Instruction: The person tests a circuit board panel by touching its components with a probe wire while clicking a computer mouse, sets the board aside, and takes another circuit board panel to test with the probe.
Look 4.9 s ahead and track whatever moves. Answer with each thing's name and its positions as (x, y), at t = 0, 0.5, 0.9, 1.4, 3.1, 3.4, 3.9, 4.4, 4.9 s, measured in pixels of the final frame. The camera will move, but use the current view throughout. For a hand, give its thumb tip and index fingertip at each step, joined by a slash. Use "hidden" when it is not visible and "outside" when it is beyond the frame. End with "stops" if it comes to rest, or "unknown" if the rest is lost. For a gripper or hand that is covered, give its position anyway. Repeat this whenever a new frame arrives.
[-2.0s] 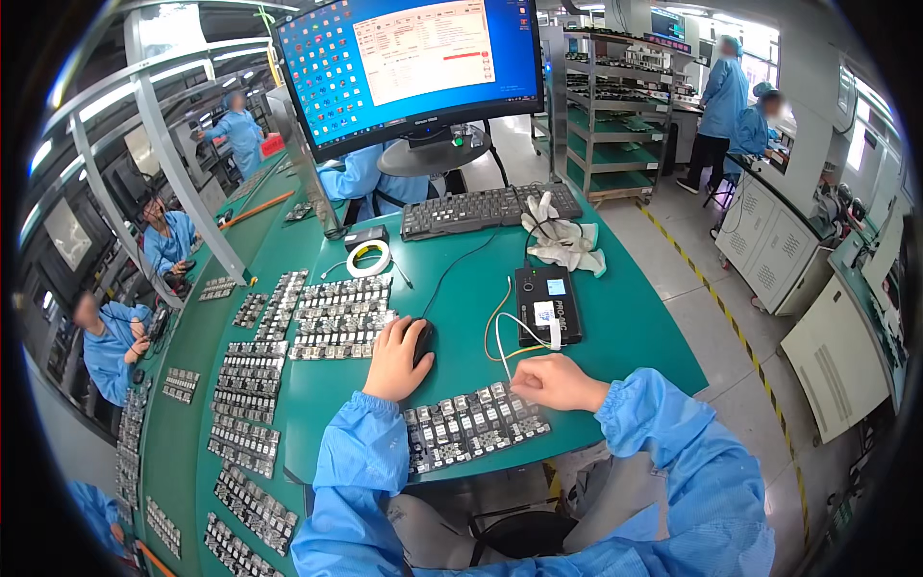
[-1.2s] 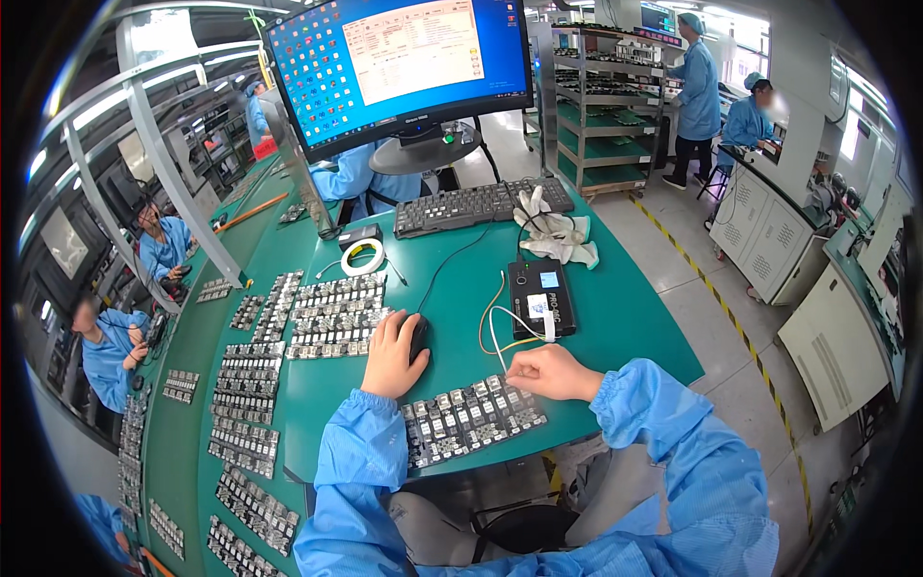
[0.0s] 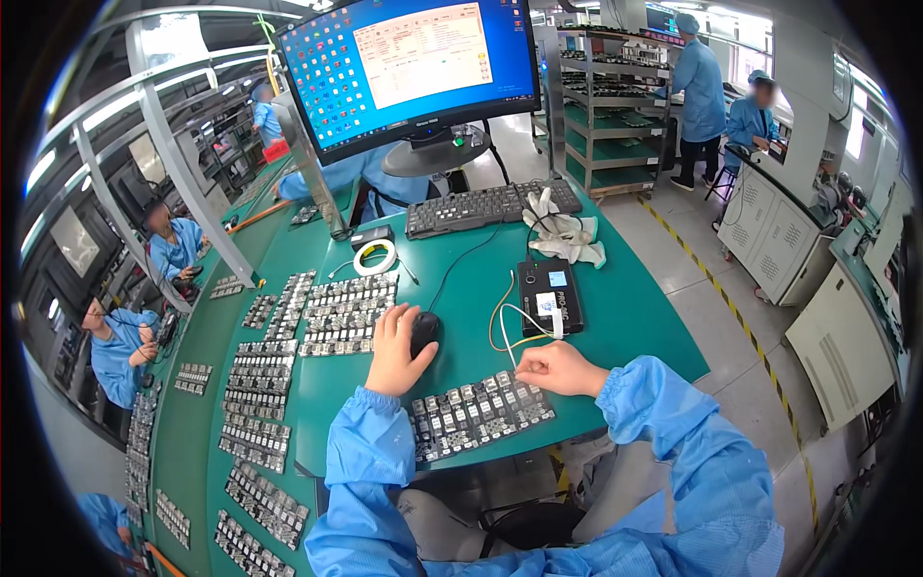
left hand: (427, 345)/(415, 309) outside/(283, 568) outside outside (440, 344)/(434, 315) stops

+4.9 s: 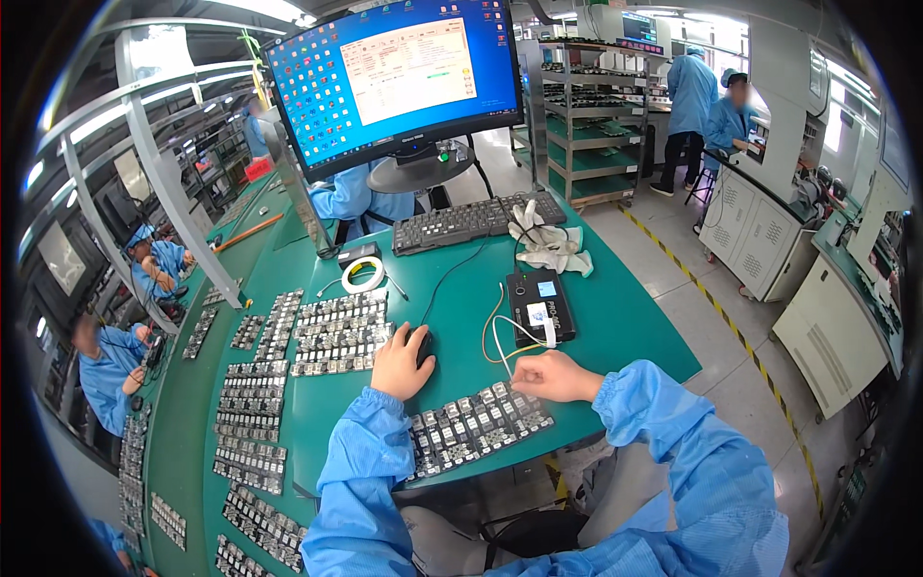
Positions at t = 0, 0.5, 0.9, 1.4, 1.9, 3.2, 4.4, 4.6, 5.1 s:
right hand: (515, 390)/(520, 382) (514, 391)/(519, 383) (514, 391)/(520, 383) (515, 390)/(520, 382) (515, 390)/(521, 383) (515, 390)/(521, 382) (504, 377)/(508, 374) (488, 403)/(492, 396) (483, 400)/(490, 394)

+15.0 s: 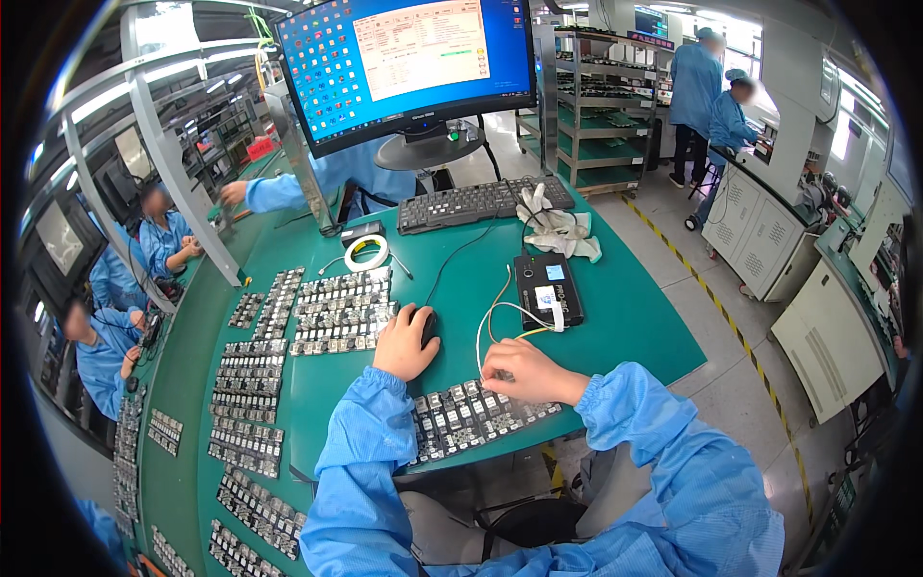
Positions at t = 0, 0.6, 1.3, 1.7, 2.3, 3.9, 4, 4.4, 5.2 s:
circuit board panel: (480, 417) (480, 417) (480, 417) (480, 417) (496, 403) stops

